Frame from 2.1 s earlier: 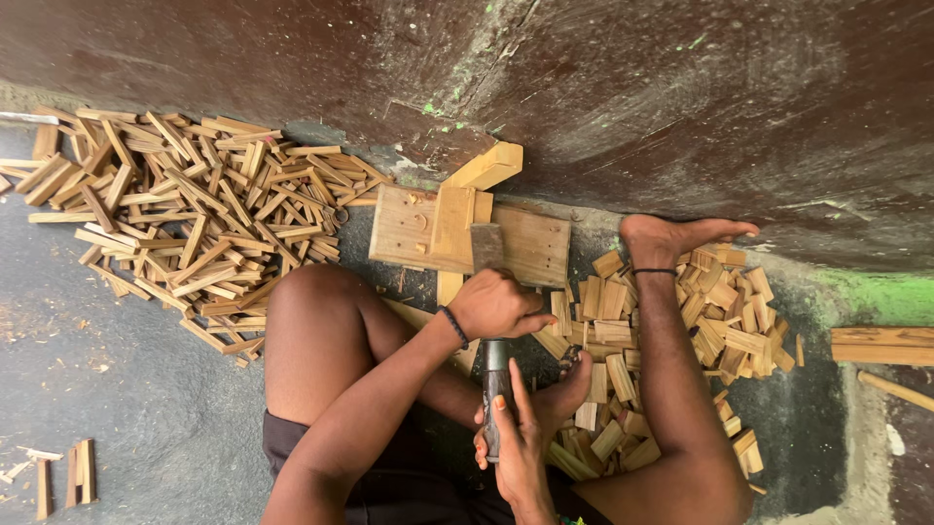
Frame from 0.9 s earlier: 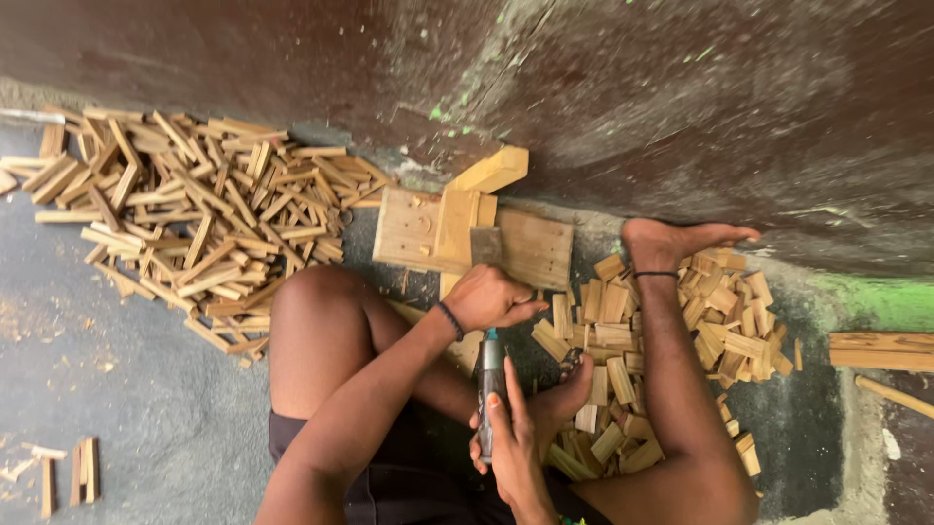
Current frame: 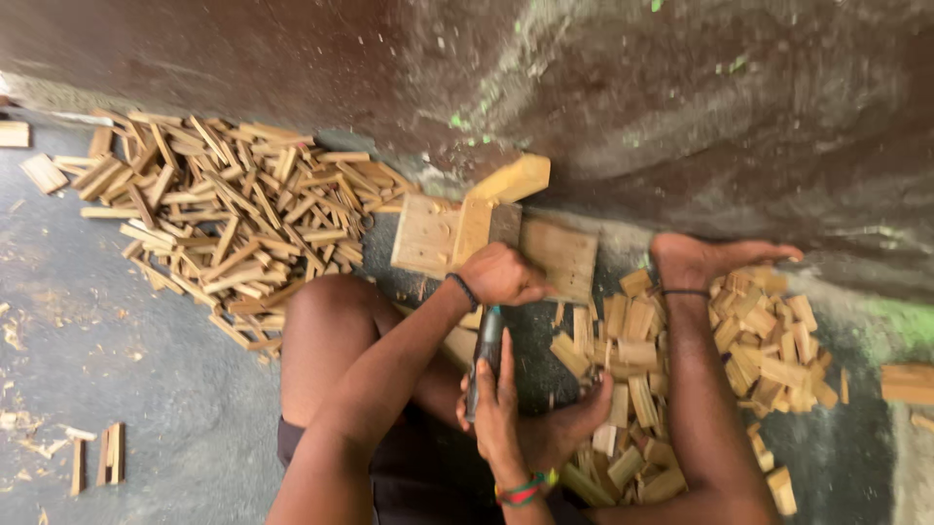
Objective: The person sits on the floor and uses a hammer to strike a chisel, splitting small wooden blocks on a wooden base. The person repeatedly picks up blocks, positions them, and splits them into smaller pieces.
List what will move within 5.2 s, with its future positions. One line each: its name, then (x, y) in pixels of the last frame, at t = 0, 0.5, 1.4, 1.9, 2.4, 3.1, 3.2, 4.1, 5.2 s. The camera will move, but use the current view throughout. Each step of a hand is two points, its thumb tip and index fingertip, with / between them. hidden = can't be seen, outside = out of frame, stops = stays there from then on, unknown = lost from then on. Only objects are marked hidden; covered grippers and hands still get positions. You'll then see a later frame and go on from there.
wide chisel with teal blade and dark handle: (493, 311) (515, 327) (514, 355) (506, 347) (502, 321) (519, 308) (539, 315) (541, 353) (513, 354)
left hand: (546, 290)/(538, 285) (572, 316)/(546, 302) (564, 335)/(540, 330) (556, 326)/(525, 324) (551, 307)/(526, 302) (510, 289)/(502, 274) (486, 255)/(478, 233) (491, 247)/(479, 220) (565, 340)/(534, 324)
right hand: (481, 359)/(505, 327) (517, 384)/(529, 349) (513, 417)/(533, 375) (504, 408)/(523, 369) (492, 379)/(513, 341) (514, 368)/(532, 332) (530, 377)/(550, 342) (531, 408)/(555, 377) (521, 409)/(531, 372)

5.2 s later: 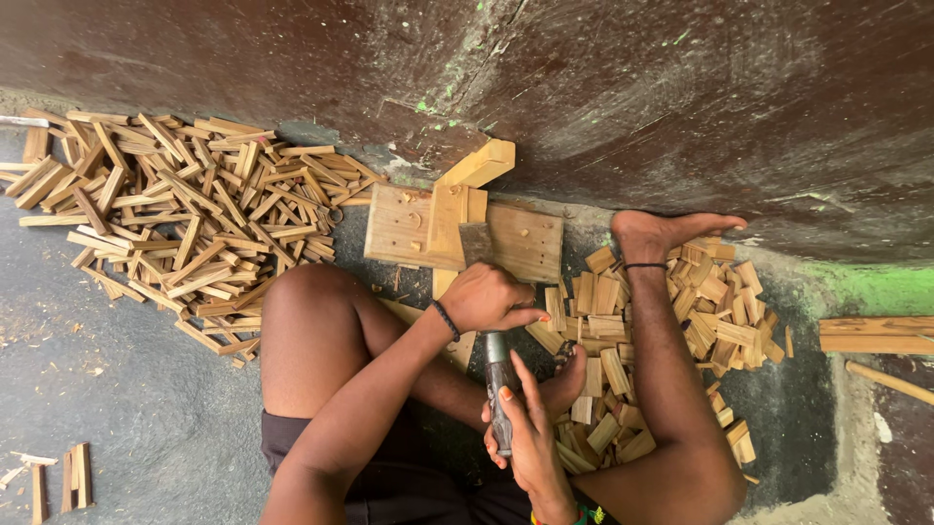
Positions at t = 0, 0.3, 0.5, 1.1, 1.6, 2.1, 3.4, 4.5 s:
wide chisel with teal blade and dark handle: (495, 337) (490, 332) (487, 329) (485, 308) (482, 304) (472, 282) (519, 345) (522, 339)
small thin wooden strip: (477, 207) (477, 207) (477, 207) (477, 207) hidden hidden (458, 202) (459, 200)
left hand: (544, 319)/(513, 306) (539, 309)/(515, 303) (537, 308)/(520, 300) (534, 289)/(497, 280) (530, 286)/(502, 278) (517, 265)/(504, 255) (436, 214)/(433, 203) (458, 221)/(440, 221)
right hand: (506, 390)/(513, 353) (497, 387)/(507, 347) (489, 385)/(504, 344) (483, 366)/(499, 328) (476, 364)/(495, 325) (473, 330)/(484, 299) (514, 392)/(529, 366) (508, 389)/(532, 363)

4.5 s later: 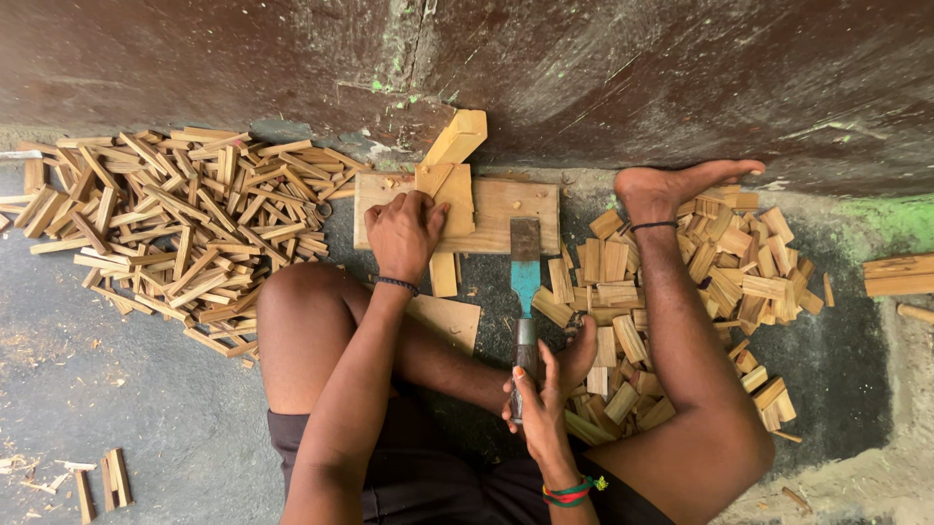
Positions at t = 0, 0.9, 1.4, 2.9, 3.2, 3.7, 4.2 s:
wide chisel with teal blade and dark handle: (527, 319) (527, 320) (528, 324) (530, 328) (522, 324) (490, 318) (488, 319)
small thin wooden strip: (439, 184) (445, 183) (444, 189) (449, 187) (463, 189) stops
left hand: (444, 206)/(426, 208) (446, 198)/(429, 196) (475, 223)/(440, 195) (449, 213)/(429, 179) (467, 219)/(430, 173) (548, 309)/(533, 273) (543, 307)/(531, 281)
right hand: (516, 371)/(541, 343) (511, 377)/(538, 345) (518, 385)/(542, 351) (518, 391)/(542, 357) (511, 388)/(537, 353) (500, 378)/(510, 347) (499, 375)/(503, 346)

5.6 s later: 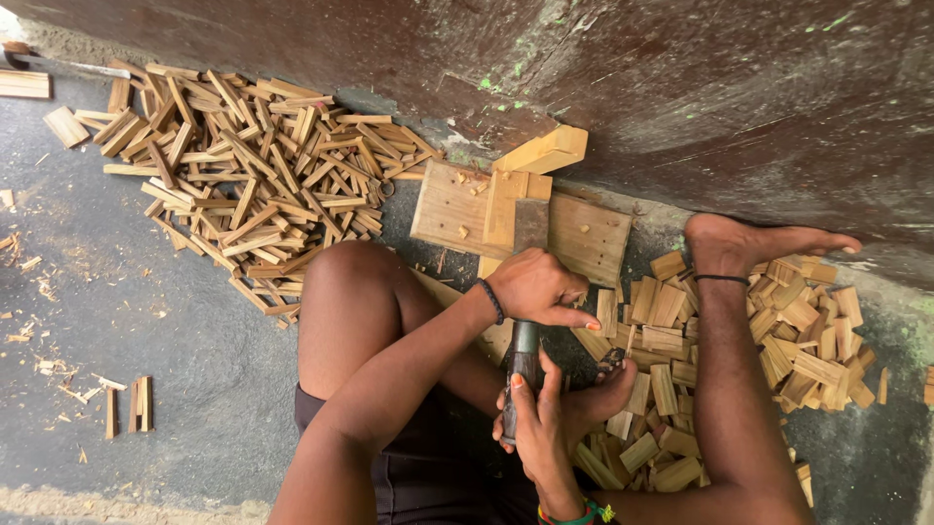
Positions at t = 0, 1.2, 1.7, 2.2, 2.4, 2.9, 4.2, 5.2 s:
wide chisel with teal blade and dark handle: (525, 322) (552, 318) (518, 324) (520, 312) (518, 312) (509, 288) (577, 319) (565, 314)
small thin wooden strip: (537, 191) (537, 191) (537, 191) (537, 191) (537, 191) hidden (276, 206) (73, 435)
left hand: (592, 325)/(549, 299) (600, 321)/(579, 297) (573, 309)/(559, 291) (567, 291)/(552, 280) (566, 289)/(549, 275) (562, 267)/(551, 254) (272, 241)/(255, 242) (122, 423)/(84, 435)
right hand: (518, 376)/(530, 349) (544, 371)/(550, 344) (516, 379)/(522, 353) (518, 369)/(523, 345) (509, 363)/(518, 340) (507, 337)/(509, 316) (569, 361)/(570, 356) (549, 351)/(558, 344)

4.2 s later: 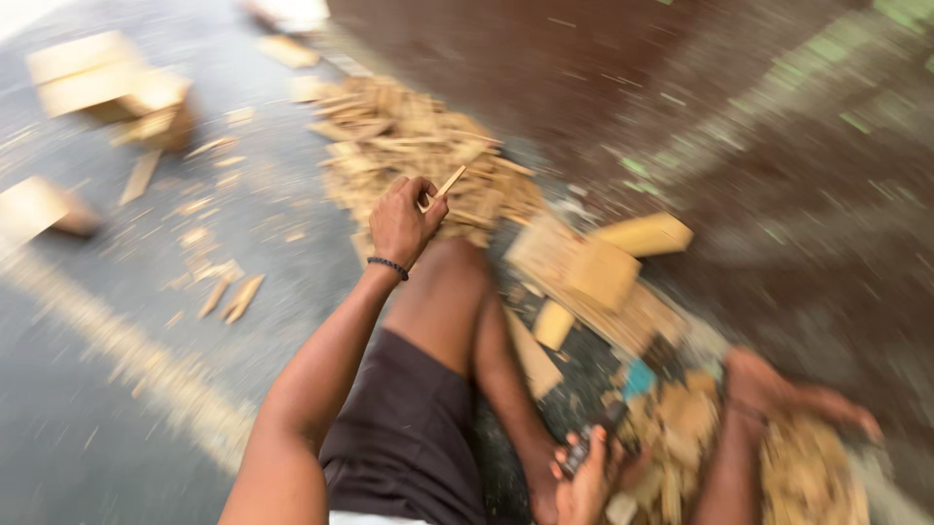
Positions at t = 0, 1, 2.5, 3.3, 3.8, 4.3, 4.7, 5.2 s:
wide chisel with teal blade and dark handle: (625, 398) (613, 390) (613, 390) (615, 395) (615, 396) (607, 392) (580, 380) (576, 386)
small thin wooden strip: (448, 184) (196, 269) (231, 266) stops
small thin wooden strip: hidden hidden hidden (572, 220) (626, 266) (626, 258) (625, 263) (625, 270)
left hand: (442, 201)/(429, 196) (234, 281)/(203, 273) (445, 160)/(463, 153) (560, 229)/(552, 219) (620, 274)/(605, 267) (637, 276)/(610, 257) (607, 285)/(612, 255) (609, 287)/(612, 267)
right hand: (602, 431)/(602, 430) (586, 415)/(594, 416) (574, 411)/(583, 416) (580, 417)/(585, 420) (592, 424)/(573, 419) (567, 413)/(577, 415) (542, 408)/(553, 407) (537, 411)/(551, 411)

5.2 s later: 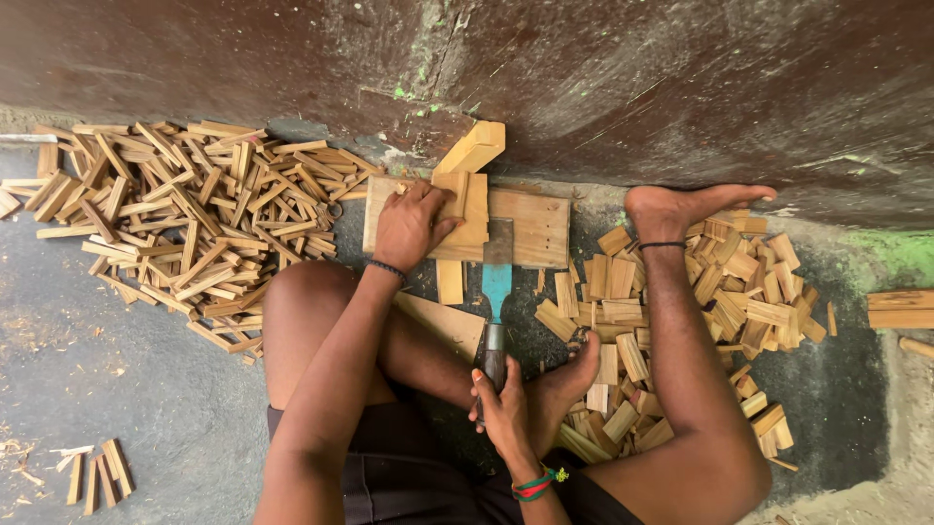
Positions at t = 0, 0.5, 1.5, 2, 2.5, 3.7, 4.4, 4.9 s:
wide chisel with teal blade and dark handle: (496, 322) (494, 322) (521, 331) (488, 333) (485, 331) (475, 317) (492, 300) (495, 338)
left hand: (459, 222)/(449, 200) (462, 231)/(451, 190) (498, 241)/(470, 180) (547, 319)/(528, 303) (540, 305)/(523, 296) (531, 298)/(486, 289) (549, 292)/(533, 267) (546, 315)/(523, 308)
right hand: (475, 373)/(490, 358) (474, 373)/(487, 358) (517, 393)/(543, 354) (498, 395)/(509, 359) (495, 390)/(507, 356) (473, 366)/(496, 329) (494, 352)/(511, 315) (504, 392)/(520, 354)

